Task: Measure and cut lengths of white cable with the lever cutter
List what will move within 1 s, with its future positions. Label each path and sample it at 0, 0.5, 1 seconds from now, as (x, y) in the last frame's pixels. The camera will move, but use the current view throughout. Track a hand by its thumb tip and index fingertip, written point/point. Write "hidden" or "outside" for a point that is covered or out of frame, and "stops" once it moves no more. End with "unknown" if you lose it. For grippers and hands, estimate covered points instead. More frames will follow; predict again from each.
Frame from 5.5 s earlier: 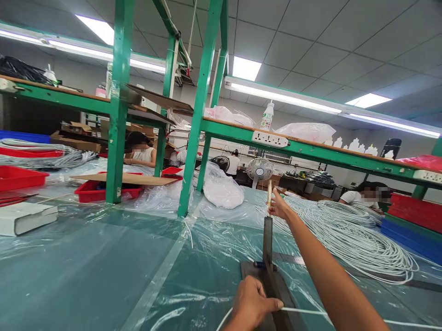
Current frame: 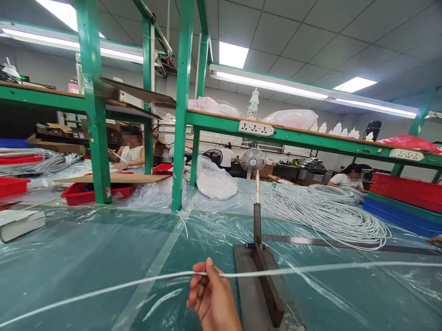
long white cable: hidden (249, 279) (262, 278)
right hand: (213, 258)/(192, 270) (185, 267)/(176, 296) (251, 204)/(249, 210)

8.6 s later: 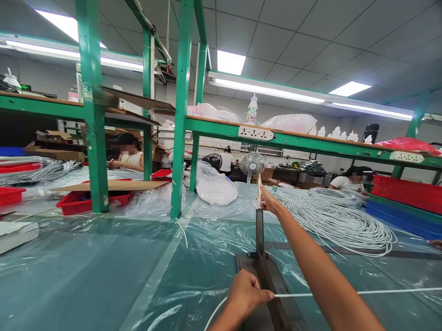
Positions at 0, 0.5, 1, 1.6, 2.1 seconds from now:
cutter lever with wooden handle: (260, 200) (296, 225) (314, 308) (318, 322) (312, 295)
long white cable: (276, 295) (274, 296) (275, 295) (275, 297) (264, 288)
left hand: (270, 297)/(256, 297) (270, 296)/(258, 297) (269, 296)/(259, 298) (270, 295)/(259, 296) (273, 286)/(252, 293)
right hand: (261, 185)/(258, 196) (297, 213)/(291, 214) (320, 330)/outside outside (323, 318)/(316, 304)

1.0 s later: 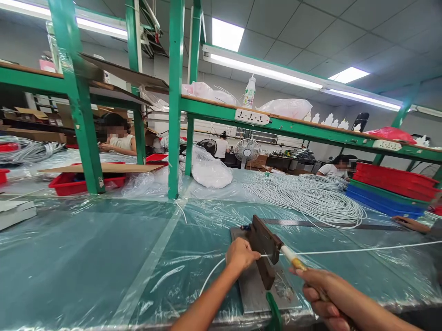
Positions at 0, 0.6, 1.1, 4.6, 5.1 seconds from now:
cutter lever with wooden handle: (293, 258) (294, 268) (292, 248) (252, 182) (252, 182)
long white cable: (262, 256) (262, 257) (254, 250) hidden (240, 251)
left hand: (257, 256)/(250, 258) (258, 256)/(250, 257) (261, 247)/(244, 254) unknown
right hand: (295, 274)/(295, 276) (299, 287)/(289, 277) (299, 264)/(294, 256) (213, 235)/(192, 250) unknown

